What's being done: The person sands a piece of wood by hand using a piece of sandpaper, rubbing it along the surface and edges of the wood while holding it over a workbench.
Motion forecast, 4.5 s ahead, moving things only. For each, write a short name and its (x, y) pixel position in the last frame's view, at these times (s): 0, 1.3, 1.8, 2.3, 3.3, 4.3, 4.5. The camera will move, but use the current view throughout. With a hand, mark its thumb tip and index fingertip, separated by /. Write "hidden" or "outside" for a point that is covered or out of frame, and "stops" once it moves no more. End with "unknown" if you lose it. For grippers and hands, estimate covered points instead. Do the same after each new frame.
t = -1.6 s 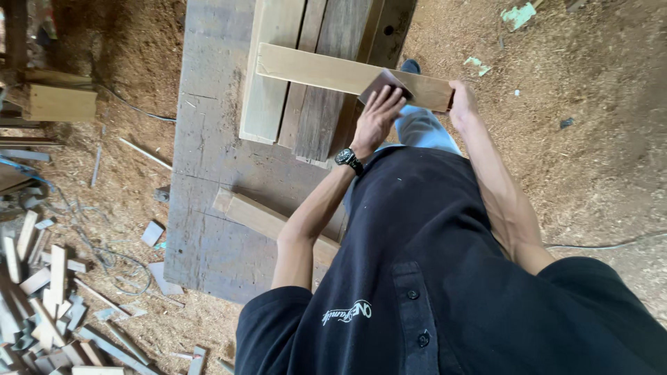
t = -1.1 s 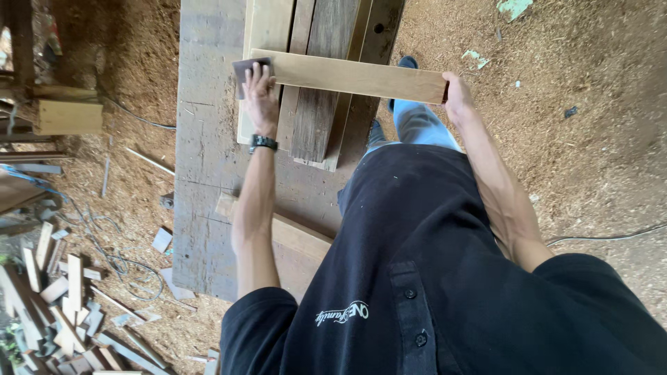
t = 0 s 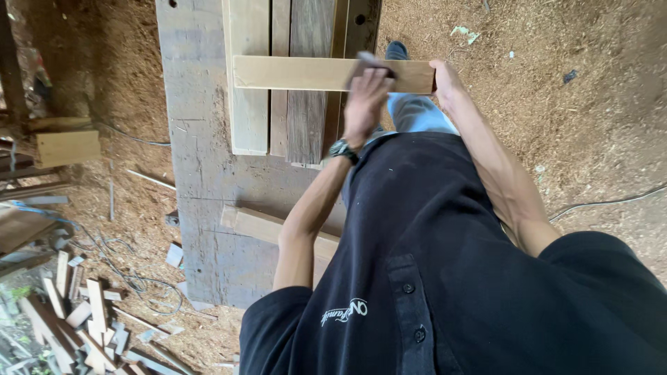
dark brown sandpaper piece: (371, 74) (270, 72) (349, 70) (238, 72) (265, 72) (302, 71) (370, 71)
left hand: (383, 97)/(390, 81) (286, 83)/(292, 73) (365, 90)/(371, 84) (253, 66)/(252, 56) (284, 74)/(283, 60) (317, 85)/(323, 75) (389, 92)/(391, 75)

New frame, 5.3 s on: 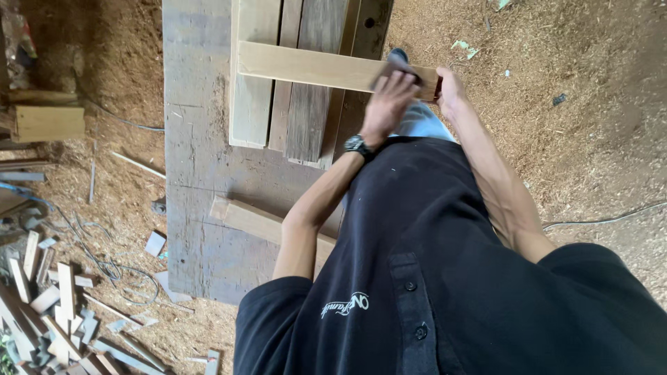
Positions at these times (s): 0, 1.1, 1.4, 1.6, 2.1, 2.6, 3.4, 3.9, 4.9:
dark brown sandpaper piece: (396, 77) (353, 59) (281, 60) (381, 63) (296, 67) (420, 77) (419, 73) (319, 61) (347, 56)
left hand: (407, 98)/(417, 86) (353, 85)/(364, 69) (294, 70)/(302, 54) (384, 85)/(398, 69) (316, 77)/(321, 64) (428, 106)/(439, 89) (427, 98)/(436, 82) (331, 71)/(338, 58) (355, 77)/(367, 67)
right hand: (441, 69)/(428, 71) (440, 72)/(427, 78) (439, 67)/(427, 73) (440, 71)/(427, 72) (452, 61)/(430, 74) (468, 60)/(426, 76) (468, 59)/(427, 75) (464, 55)/(426, 70) (463, 56)/(424, 71)

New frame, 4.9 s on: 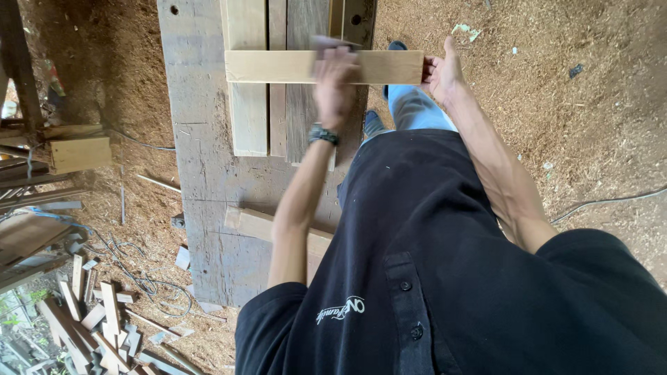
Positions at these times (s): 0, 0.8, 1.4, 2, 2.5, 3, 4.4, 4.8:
dark brown sandpaper piece: (335, 54) (320, 61) (259, 69) (353, 72) (354, 78) (355, 60) (392, 66) (291, 61)
left hand: (345, 74)/(356, 62) (335, 76)/(343, 73) (275, 77)/(279, 69) (375, 83)/(375, 67) (337, 104)/(334, 85) (356, 87)/(354, 85) (385, 86)/(408, 72) (293, 76)/(302, 53)
right hand: (453, 37)/(417, 58) (450, 39)/(412, 63) (443, 40)/(409, 65) (438, 45)/(412, 69) (438, 47)/(410, 68) stops

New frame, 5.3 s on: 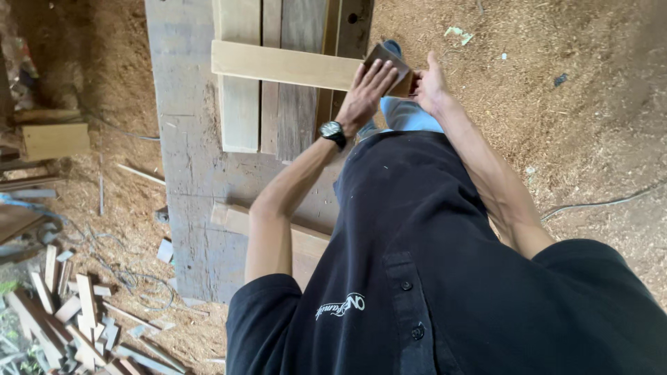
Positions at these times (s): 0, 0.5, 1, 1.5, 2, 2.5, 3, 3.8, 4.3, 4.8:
dark brown sandpaper piece: (386, 68) (324, 66) (355, 67) (300, 70) (302, 73) (319, 81) (315, 72) (290, 65) (377, 81) (366, 94)
left hand: (368, 90)/(394, 68) (316, 83)/(335, 58) (343, 89)/(362, 67) (312, 84)/(310, 59) (306, 84)/(314, 66) (307, 94)/(332, 72) (317, 87)/(320, 63) (296, 80)/(291, 49) (385, 98)/(386, 72) (353, 117)/(372, 105)
right hand: (435, 52)/(403, 74) (429, 52)/(400, 74) (429, 54)/(402, 75) (428, 52)/(400, 73) (429, 52)/(401, 72) (428, 50)/(401, 71) (424, 51)/(398, 70) (420, 59)/(395, 78) (406, 73)/(393, 74) (406, 77)/(393, 84)

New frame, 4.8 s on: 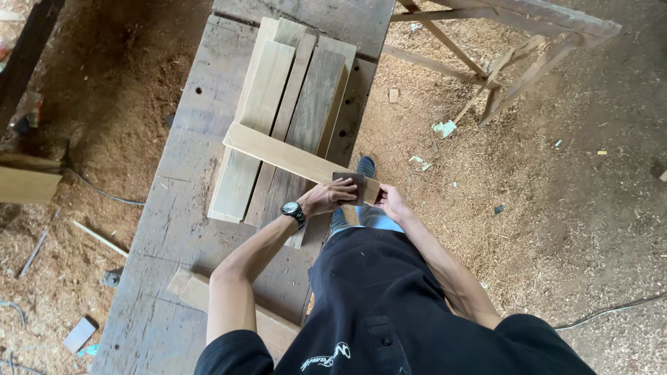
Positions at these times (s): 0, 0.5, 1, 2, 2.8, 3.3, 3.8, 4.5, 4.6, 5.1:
dark brown sandpaper piece: (349, 189) (355, 182) (331, 171) (349, 188) (321, 169) (337, 181) (249, 151) (246, 142) (236, 143) (342, 196)
left hand: (336, 205)/(353, 198) (354, 200)/(366, 186) (331, 191)/(340, 173) (351, 203)/(366, 193) (324, 187)/(335, 176) (345, 192)/(353, 183) (264, 153)/(266, 144) (256, 152)/(262, 140) (251, 144)/(252, 133) (348, 211)/(358, 197)
right hand: (381, 182)/(371, 186) (384, 179)/(373, 180) (379, 188)/(369, 189) (381, 185)/(371, 188) (381, 184)/(370, 188) (380, 184)/(371, 188) (382, 178)/(371, 182) (381, 178)/(369, 183) (379, 177)/(368, 183) (370, 192)/(361, 197)

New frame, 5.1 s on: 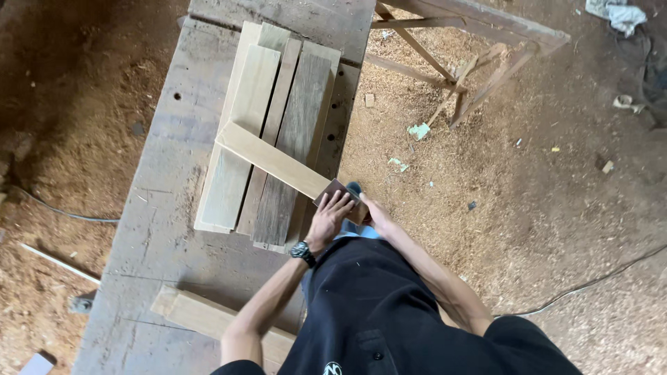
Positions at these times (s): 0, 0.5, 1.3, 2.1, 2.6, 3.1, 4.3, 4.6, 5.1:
light wooden plank: (292, 172) (289, 175) (320, 183) (326, 182) (324, 186) (326, 177) (329, 185) (329, 180) (331, 177)
dark brown sandpaper piece: (337, 199) (251, 141) (294, 164) (334, 168) (258, 154) (321, 169) (299, 164) (370, 187) (304, 162)
left hand: (343, 214)/(353, 199) (263, 143)/(263, 129) (299, 178)/(304, 165) (335, 185)/(344, 172) (266, 155)/(271, 148) (325, 183)/(328, 169) (305, 163)/(311, 155) (377, 202)/(385, 183) (309, 162)/(314, 154)
right hand: (363, 194)/(354, 200) (350, 205)/(349, 205) (385, 201)/(384, 205) (397, 197)/(387, 201) (391, 205)/(381, 211) (395, 189)/(388, 194) (405, 202)/(389, 204) (408, 193)/(391, 191) (409, 187)/(393, 192)

